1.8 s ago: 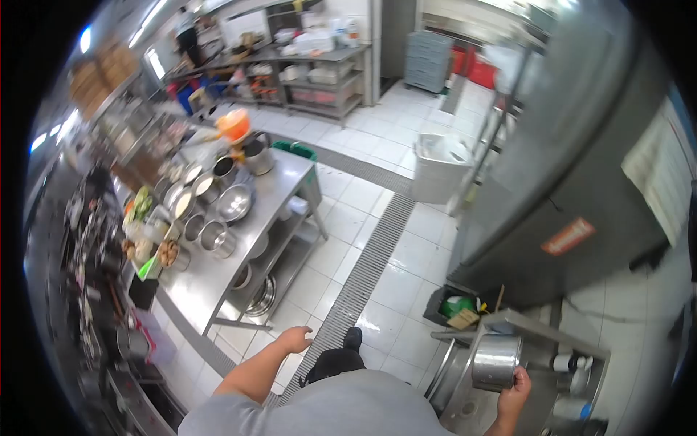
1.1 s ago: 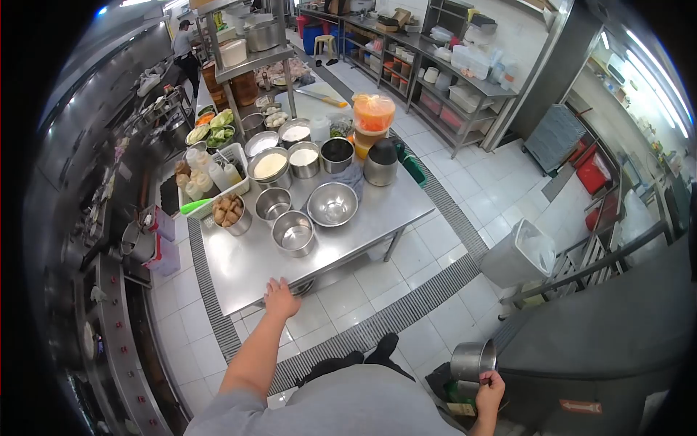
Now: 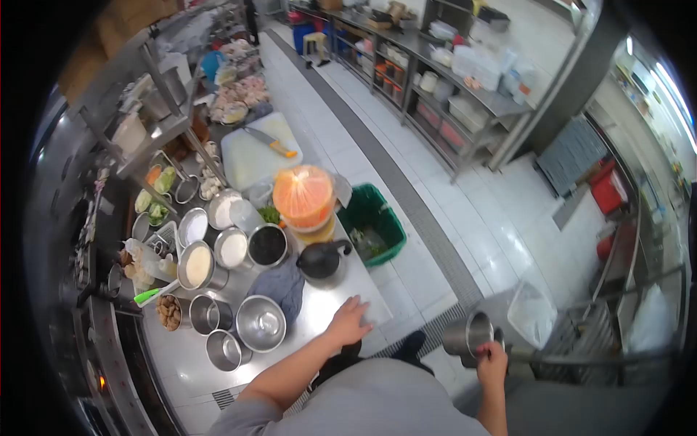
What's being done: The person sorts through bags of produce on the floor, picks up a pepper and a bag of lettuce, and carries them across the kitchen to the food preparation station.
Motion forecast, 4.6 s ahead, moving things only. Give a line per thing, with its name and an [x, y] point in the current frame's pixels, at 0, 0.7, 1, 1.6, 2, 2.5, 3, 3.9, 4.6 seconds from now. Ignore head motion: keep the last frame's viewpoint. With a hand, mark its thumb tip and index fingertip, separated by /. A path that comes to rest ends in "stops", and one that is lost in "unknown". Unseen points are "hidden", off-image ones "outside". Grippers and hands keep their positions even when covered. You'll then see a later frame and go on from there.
pair of steel canisters: [470, 336] [492, 213] [496, 187] [444, 121] [367, 116] [281, 134] [234, 150] stops
clear plastic bag of herbs: [267, 207] [267, 207] [267, 207] [267, 207] [267, 207] [267, 207] [290, 160] [287, 174] [281, 136]
left hand: [373, 325]/[367, 301] [383, 303]/[362, 280] [384, 291]/[357, 273] [372, 246]/[345, 263] [349, 244]/[336, 263] [343, 199]/[341, 225] [337, 179]/[345, 188] [313, 186]/[317, 199] [297, 147]/[302, 146]
right hand: [485, 347]/[482, 348] [510, 215]/[506, 214] [511, 186]/[508, 186] [457, 115]/[455, 116] [376, 99]/[374, 100] [286, 109]/[287, 113] [241, 134]/[233, 141] [288, 192]/[256, 208] [302, 173]/[304, 181]

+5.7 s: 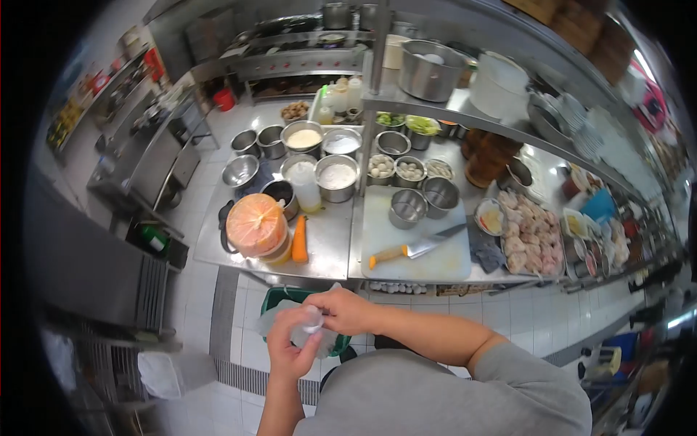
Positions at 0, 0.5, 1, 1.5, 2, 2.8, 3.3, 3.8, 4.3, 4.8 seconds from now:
clear plastic bag of herbs: [298, 325] [364, 312] [466, 293] [531, 300] [574, 340] [603, 307] [624, 338] [628, 310] [641, 324] [642, 329]
left hand: [318, 333]/[309, 315] [369, 349]/[364, 325] [489, 295]/[489, 293] [552, 323]/[555, 317] [589, 341]/[583, 332] [611, 304]/[605, 307] [631, 334]/[627, 334] [635, 308]/[633, 309] [649, 316]/[649, 317] [611, 294]/[608, 290]
right hand: [319, 319]/[304, 309] [321, 356]/[311, 347] [510, 338]/[517, 319] [545, 328]/[541, 322] [569, 346]/[570, 344] [615, 318]/[621, 314] [628, 338]/[625, 342] [638, 315]/[638, 316] [642, 324]/[642, 325] [646, 326]/[643, 329]

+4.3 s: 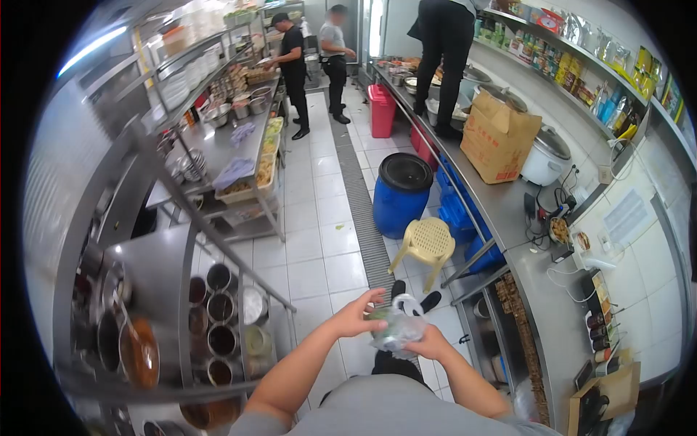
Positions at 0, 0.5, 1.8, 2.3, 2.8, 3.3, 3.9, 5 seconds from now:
clear plastic bag of herbs: [396, 327] [392, 217] [343, 104] [343, 90] [329, 71] [345, 66] [351, 58] hidden
left hand: [383, 320]/[382, 293] [301, 335]/[292, 337] [289, 182]/[287, 188] [295, 110]/[293, 112] [291, 104]/[289, 106] [323, 66]/[324, 67] [323, 68]/[322, 70] [307, 70]/[305, 73]
right hand: [401, 348]/[400, 325] [392, 224]/[394, 222] [343, 106]/[345, 108] [342, 91]/[344, 93] [329, 71]/[330, 72] [342, 67]/[345, 68] [350, 58]/[350, 61] [372, 28]/[376, 27]

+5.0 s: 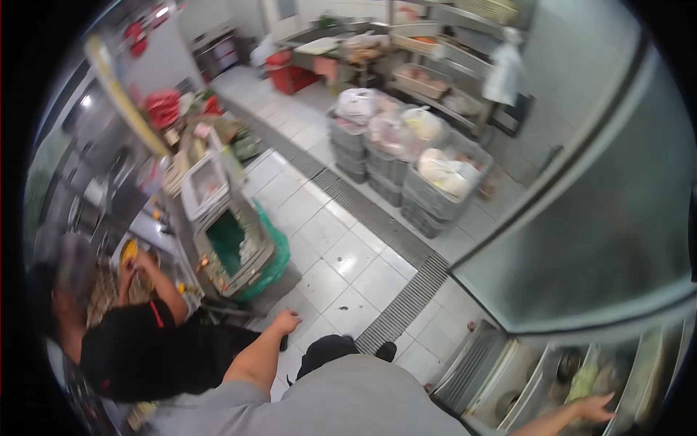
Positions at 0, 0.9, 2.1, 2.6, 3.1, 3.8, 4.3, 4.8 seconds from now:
left hand: [301, 319]/[296, 314] [312, 183]/[316, 181] [251, 34]/[256, 29] [249, 55]/[249, 52] [226, 108]/[225, 107] [262, 120]/[261, 128] [216, 107]/[213, 113] [230, 102]/[229, 108]
right hand: [612, 388]/[613, 399] [417, 263]/[427, 261] [375, 148]/[379, 150] [314, 93]/[315, 94] [325, 102]/[323, 103] [273, 73]/[273, 73] [254, 77]/[256, 78] [235, 88]/[236, 90]

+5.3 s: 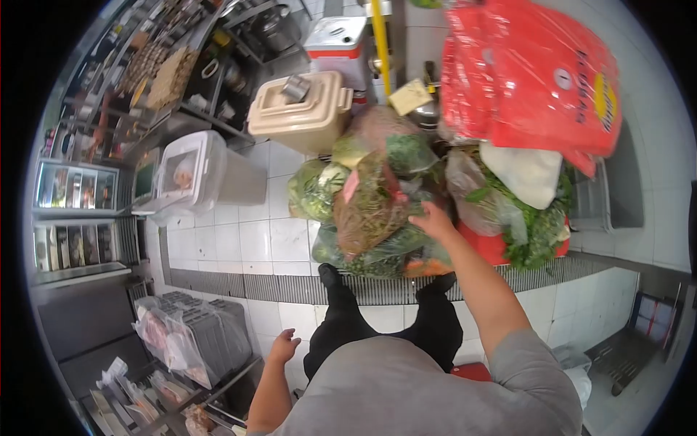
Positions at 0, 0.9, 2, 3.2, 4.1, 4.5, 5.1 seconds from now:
brownish produce bag with pink label: [368, 205] [357, 240] [295, 164] stops
knotted bag of broccoli: [414, 223] [414, 223] [412, 218] [419, 241] [302, 239] [260, 185] [266, 181]
left hand: [299, 338]/[292, 329] [269, 343]/[268, 338] [268, 335]/[267, 328] [275, 333]/[272, 325] [264, 342]/[262, 336] [268, 350]/[267, 345] [281, 316]/[279, 309]
right hand: [411, 220]/[425, 203] [335, 258]/[342, 256] [386, 202]/[402, 188] [414, 265]/[424, 260] [264, 233]/[269, 237] [235, 178]/[235, 179] [389, 283]/[396, 285]

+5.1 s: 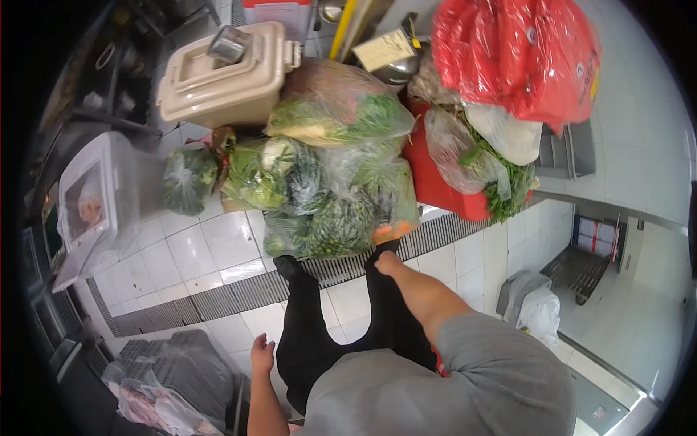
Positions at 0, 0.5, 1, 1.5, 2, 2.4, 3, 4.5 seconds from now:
bag of carrots and mixed vegetables: [391, 203] [391, 203] [392, 198] [398, 198] [399, 238] [401, 238] [411, 217] [401, 197]
large bag of leafy greens and pink produce: [339, 106] [339, 106] [339, 106] [339, 106] [339, 106] [339, 106] [339, 106] [329, 129]
left hand: [272, 341]/[264, 332] [271, 350]/[262, 344] [278, 383]/[275, 381] [274, 358]/[269, 355] [302, 296]/[295, 288] [390, 248]/[376, 250] [411, 236]/[407, 240] [308, 310]/[291, 299]
right hand: [373, 262]/[379, 260] [395, 178]/[402, 168] [393, 167]/[401, 154] [408, 198]/[412, 192] [406, 285]/[405, 281] [394, 287]/[399, 282] [434, 242]/[435, 241] [345, 178]/[354, 166]

